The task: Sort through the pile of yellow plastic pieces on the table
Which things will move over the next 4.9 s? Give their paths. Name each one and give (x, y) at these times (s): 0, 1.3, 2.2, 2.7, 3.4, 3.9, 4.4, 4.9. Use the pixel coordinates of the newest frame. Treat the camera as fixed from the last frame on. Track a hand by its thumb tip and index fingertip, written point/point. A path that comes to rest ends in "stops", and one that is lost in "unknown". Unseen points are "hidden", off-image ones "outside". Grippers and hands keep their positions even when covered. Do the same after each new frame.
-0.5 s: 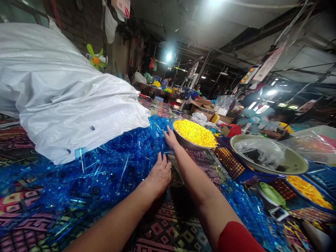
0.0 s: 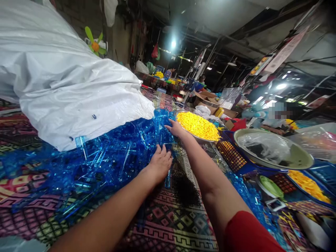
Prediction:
left hand: (170, 163)/(172, 158) (170, 161)/(172, 159) (173, 166)/(175, 161) (187, 164)/(188, 165) (183, 138)/(179, 132) (182, 138)/(179, 132) unknown
right hand: (164, 126)/(167, 119) (197, 141)/(199, 140) (200, 147)/(198, 147) (199, 149)/(198, 149) (198, 154)/(198, 155) (199, 156)/(198, 157) (201, 160)/(200, 160) (187, 137)/(187, 127)

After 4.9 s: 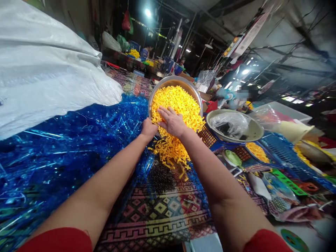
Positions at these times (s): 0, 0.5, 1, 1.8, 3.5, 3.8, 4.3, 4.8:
metal bowl of yellow pieces: (176, 109) (175, 109) (175, 108) (175, 109) (170, 112) (169, 111) (172, 109) (172, 111)
heap of yellow plastic pieces: (172, 150) (174, 151) (175, 148) (175, 150) (175, 155) stops
left hand: (158, 126)/(159, 121) (156, 128)/(155, 121) (157, 127)/(155, 121) (157, 127)/(155, 121) (160, 127)/(162, 126) (157, 131)/(163, 129) (158, 132)/(162, 131) (160, 126)/(163, 123)
right hand: (159, 122)/(159, 111) (176, 144)/(175, 140) (176, 124)/(178, 117) (171, 132)/(172, 127) (178, 132)/(178, 132) (172, 124)/(172, 124) (171, 122)/(171, 121) (169, 140)/(168, 140)

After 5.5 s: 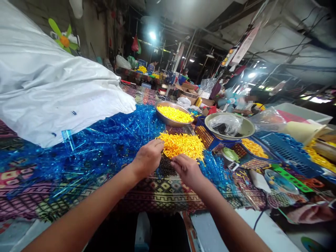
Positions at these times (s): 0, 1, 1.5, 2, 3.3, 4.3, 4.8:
left hand: (159, 149)/(164, 149) (131, 167)/(133, 166) (159, 155)/(161, 154) (153, 153)/(156, 151) (151, 153)/(154, 149) stops
right hand: (172, 163)/(170, 160) (140, 178)/(138, 165) (138, 181)/(134, 173) (138, 184)/(134, 178) (141, 179)/(140, 179) (195, 181)/(192, 179) (187, 183)/(185, 182)

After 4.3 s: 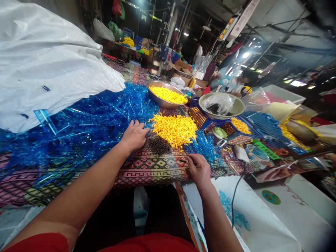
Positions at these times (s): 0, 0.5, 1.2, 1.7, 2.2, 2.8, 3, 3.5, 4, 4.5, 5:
pale basin with plastic bag: (222, 106) (222, 106) (222, 106) (223, 104) (222, 105) (220, 98) (203, 93) (167, 91) stops
right hand: (189, 158)/(186, 156) (181, 160)/(179, 160) (202, 142)/(202, 138) (217, 118)/(216, 116) (218, 114)/(217, 115) (217, 107)/(219, 106) (203, 100)/(204, 100) (166, 97)/(168, 95) (172, 114)/(169, 107) (166, 169)/(166, 174) (167, 170)/(166, 174)

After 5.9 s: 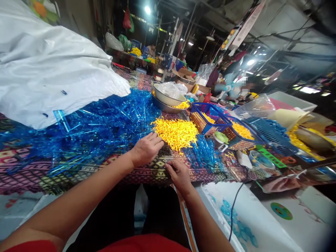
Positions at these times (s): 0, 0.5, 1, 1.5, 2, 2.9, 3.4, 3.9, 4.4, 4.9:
left hand: (158, 148)/(164, 147) (132, 160)/(138, 159) (140, 160)/(145, 155) (62, 181)/(69, 168) (70, 171)/(73, 169) (86, 162)/(90, 150) (93, 162)/(95, 150) (80, 151)/(89, 143) (90, 144)/(91, 141) (89, 145)/(91, 139)
right hand: (168, 165)/(167, 168) (167, 168)/(166, 170) (167, 167)/(166, 170) (165, 168)/(165, 168) (163, 168)/(165, 169) (141, 149)/(139, 146) (125, 139)/(125, 130) (147, 133)/(145, 130) (140, 125)/(144, 125) (127, 133)/(127, 132)

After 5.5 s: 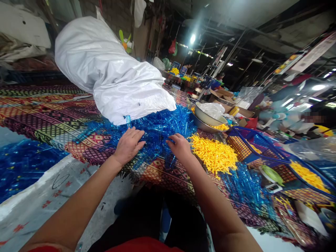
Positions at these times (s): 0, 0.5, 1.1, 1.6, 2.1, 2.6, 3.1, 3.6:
handful of round blue plastic parts: hidden hidden (184, 164) (183, 163) (183, 163) (189, 162) (219, 198) hidden
left hand: (144, 142)/(146, 133) (147, 140)/(145, 129) (139, 141)/(142, 139) (146, 140)/(147, 141) (145, 135)/(145, 138) (157, 156)/(161, 144) (168, 159)/(172, 149) (174, 159)/(178, 152)
right hand: (166, 141)/(167, 139) (163, 146)/(162, 139) (191, 155)/(185, 151) (190, 154)/(183, 152) (189, 154)/(182, 152) (198, 154)/(190, 151) (227, 186)/(217, 181) outside

